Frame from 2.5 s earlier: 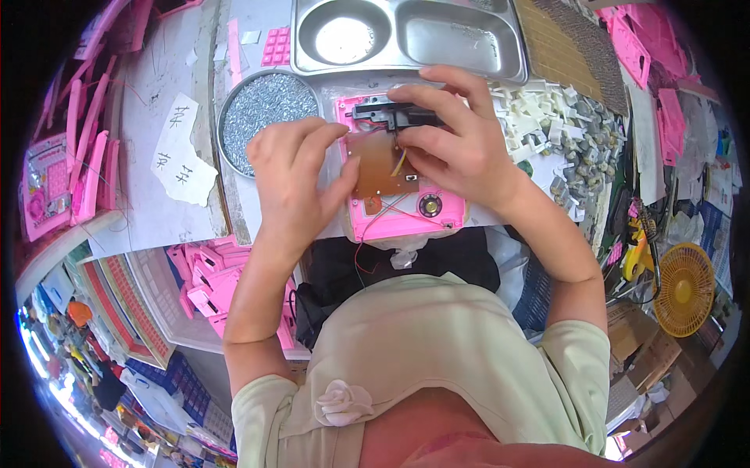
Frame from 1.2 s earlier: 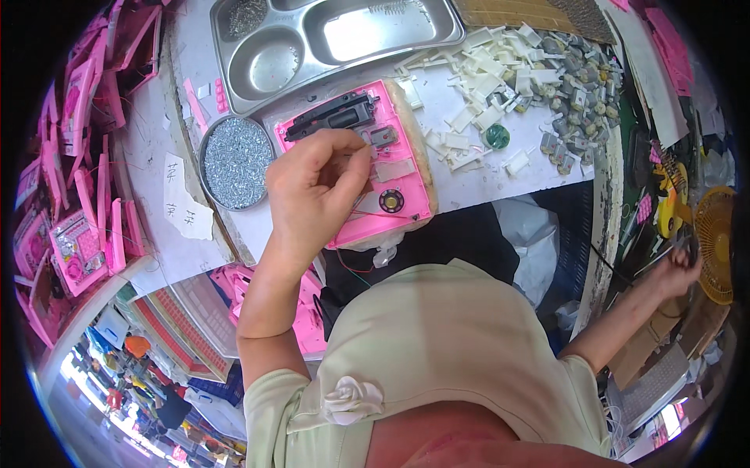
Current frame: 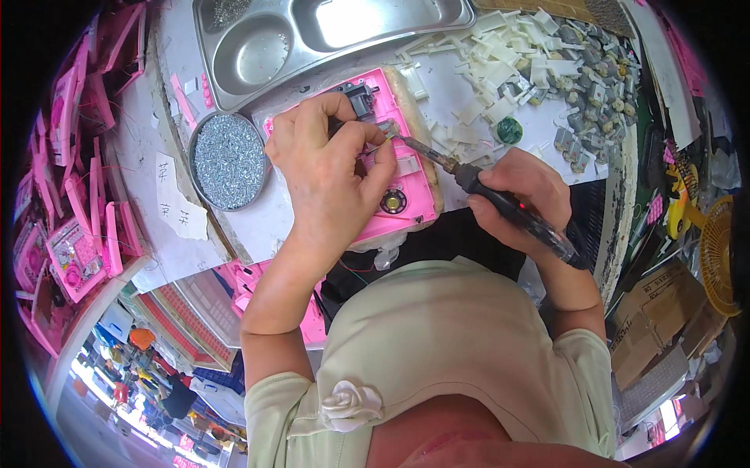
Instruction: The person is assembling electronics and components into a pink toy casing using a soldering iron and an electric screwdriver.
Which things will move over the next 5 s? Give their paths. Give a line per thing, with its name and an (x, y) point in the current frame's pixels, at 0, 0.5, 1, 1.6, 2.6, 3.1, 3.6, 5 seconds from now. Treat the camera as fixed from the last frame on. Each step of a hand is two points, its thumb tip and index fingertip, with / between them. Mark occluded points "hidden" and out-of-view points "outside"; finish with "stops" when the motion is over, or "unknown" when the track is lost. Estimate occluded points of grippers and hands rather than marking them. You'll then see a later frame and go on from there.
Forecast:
black soldering iron: (492, 194) (508, 195) (521, 191) (500, 182) (498, 182) (516, 166) (310, 116) (418, 183)
left hand: (382, 148)/(374, 141) (379, 149)/(373, 140) (378, 150)/(372, 142) (378, 138)/(370, 134) (383, 145)/(370, 128) (286, 161)/(284, 159) (332, 144)/(329, 132) (330, 143)/(319, 144)
right hand: (467, 196)/(485, 176) (483, 198)/(503, 177) (493, 193)/(514, 174) (471, 189)/(487, 170) (474, 184)/(492, 165) (497, 171)/(524, 145) (356, 130)/(328, 62) (428, 177)/(416, 161)

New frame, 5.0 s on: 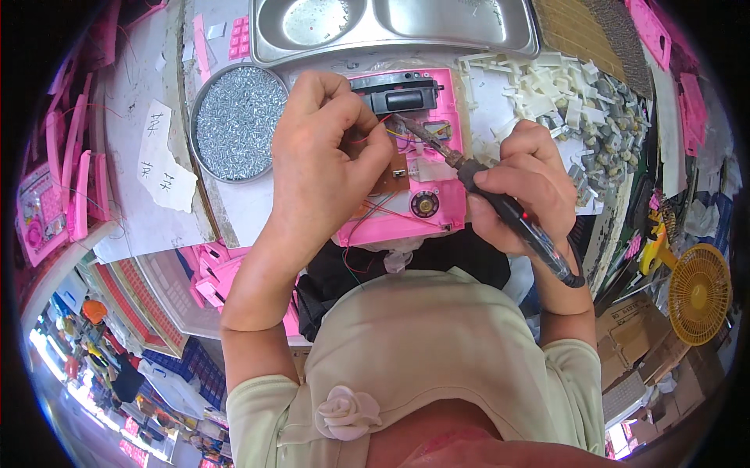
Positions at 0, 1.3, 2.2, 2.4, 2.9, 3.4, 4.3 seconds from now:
black soldering iron: (492, 193) (490, 189) (496, 192) (509, 197) (530, 197) (519, 196) (519, 195)
left hand: (371, 129)/(363, 127) (375, 125)/(364, 128) (380, 125)/(368, 125) (379, 123)/(367, 124) (377, 126)/(363, 125) (375, 129)/(362, 124) (381, 130)/(381, 125)
right hand: (469, 187)/(478, 170) (472, 188)/(471, 165) (481, 188)/(486, 170) (487, 192)/(499, 175) (514, 191)/(526, 175) (497, 189)/(508, 174) (494, 186)/(509, 168)

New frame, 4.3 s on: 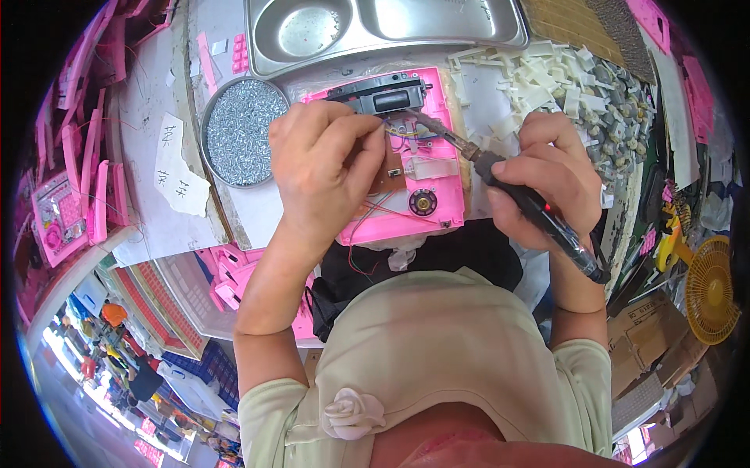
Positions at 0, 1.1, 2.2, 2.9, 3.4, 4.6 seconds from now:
black soldering iron: (512, 187) (484, 181) (485, 179) (510, 190) (522, 186) (570, 196)
left hand: (376, 132)/(374, 127) (375, 132)/(370, 135) (376, 133)/(368, 136) (374, 132)/(369, 136) (374, 132)/(368, 136) (409, 160)/(414, 149)
right hand: (489, 180)/(497, 160) (467, 174)/(461, 154) (465, 173)/(466, 153) (491, 182)/(496, 166) (504, 182)/(511, 165) (552, 189)/(570, 173)

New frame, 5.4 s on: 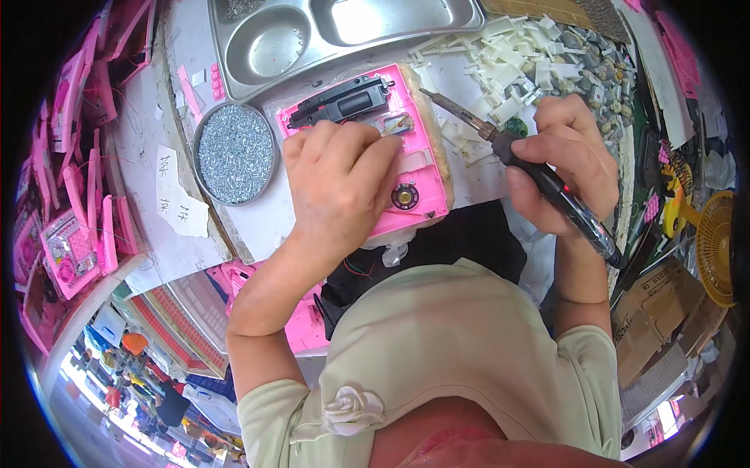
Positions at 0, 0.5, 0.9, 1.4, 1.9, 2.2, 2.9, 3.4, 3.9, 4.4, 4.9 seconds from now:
black soldering iron: (527, 164) (495, 144) (433, 148) (483, 206) (474, 199) (474, 199) (495, 199) (484, 198) (483, 196) (517, 201) (709, 287)
left hand: (389, 162)/(394, 145) (383, 162)/(380, 157) (387, 163)/(385, 157) (384, 191)/(379, 183) (386, 189)/(382, 179) (386, 188)/(383, 178) (389, 187)/(386, 178) (385, 189)/(387, 177) (389, 190)/(390, 180) (385, 192)/(382, 186) (375, 187)/(385, 176)
right hand: (510, 160)/(519, 139) (463, 167)/(460, 119) (421, 161)/(399, 117) (488, 210)/(490, 192) (481, 207)/(476, 193) (484, 205)/(480, 190) (501, 207)/(503, 191) (488, 208)/(488, 193) (481, 206)/(480, 189) (526, 206)/(531, 182) (706, 275)/(706, 277)

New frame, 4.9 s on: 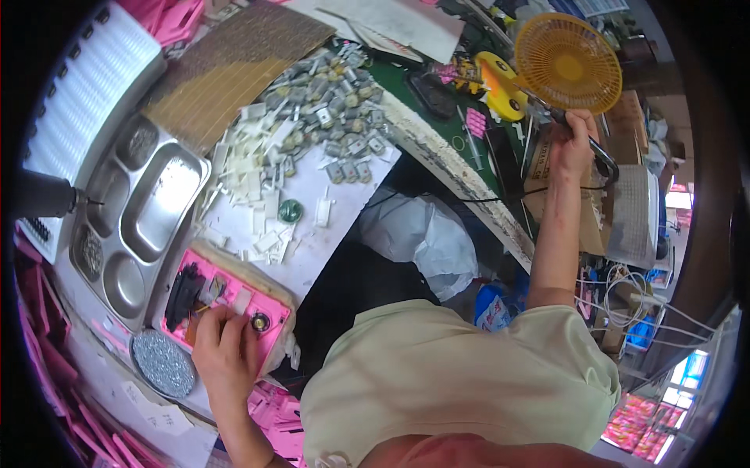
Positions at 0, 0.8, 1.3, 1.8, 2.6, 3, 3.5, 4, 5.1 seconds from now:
black soldering iron: (565, 122) (447, 80) stops
pink casing back cover: hidden hidden (240, 34) (240, 34) (240, 34) (240, 34) outside outside (202, 341)
left hand: (244, 327)/(241, 318) (242, 332)/(233, 316) (241, 330)/(225, 311) (232, 310)/(214, 291) (226, 305)/(209, 294) (213, 292)/(203, 287) (211, 278)/(197, 265) (206, 285)/(190, 275) (206, 324)/(154, 312)
right hand: (565, 111)/(567, 112) (301, 311)/(290, 295) (256, 301)/(252, 288) (225, 276)/(227, 264) (243, 278)/(241, 269) (232, 264)/(239, 256) outside outside (260, 286)/(233, 258)

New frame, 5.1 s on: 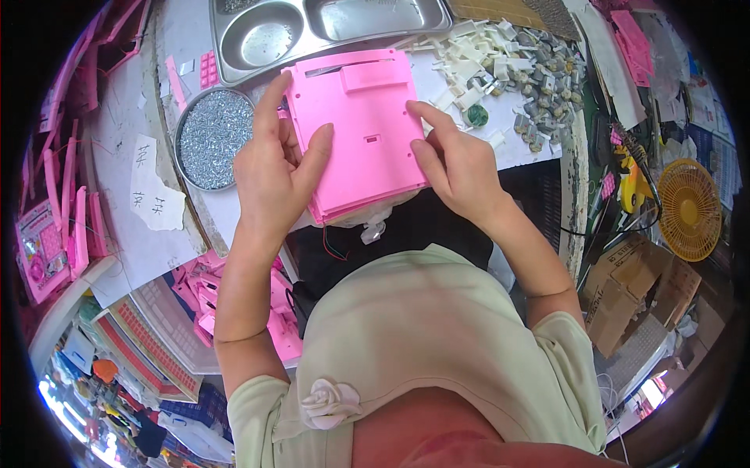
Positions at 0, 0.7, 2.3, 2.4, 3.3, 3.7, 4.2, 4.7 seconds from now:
pink casing back cover: (357, 131) (334, 137) (344, 148) stops
left hand: (325, 134)/(281, 78) (311, 180)/(279, 147) (213, 146)/(208, 147) (211, 147)/(206, 148) (237, 138)/(233, 150) (287, 123)/(271, 127) (232, 134)/(220, 142) (214, 155)/(205, 161)
right hand: (411, 146)/(415, 103) (400, 169)/(380, 123) (250, 126)/(248, 118) (249, 126)/(247, 118) (294, 71)/(292, 60) (362, 63)/(365, 60) (362, 68)/(378, 61) (364, 70)/(382, 62)

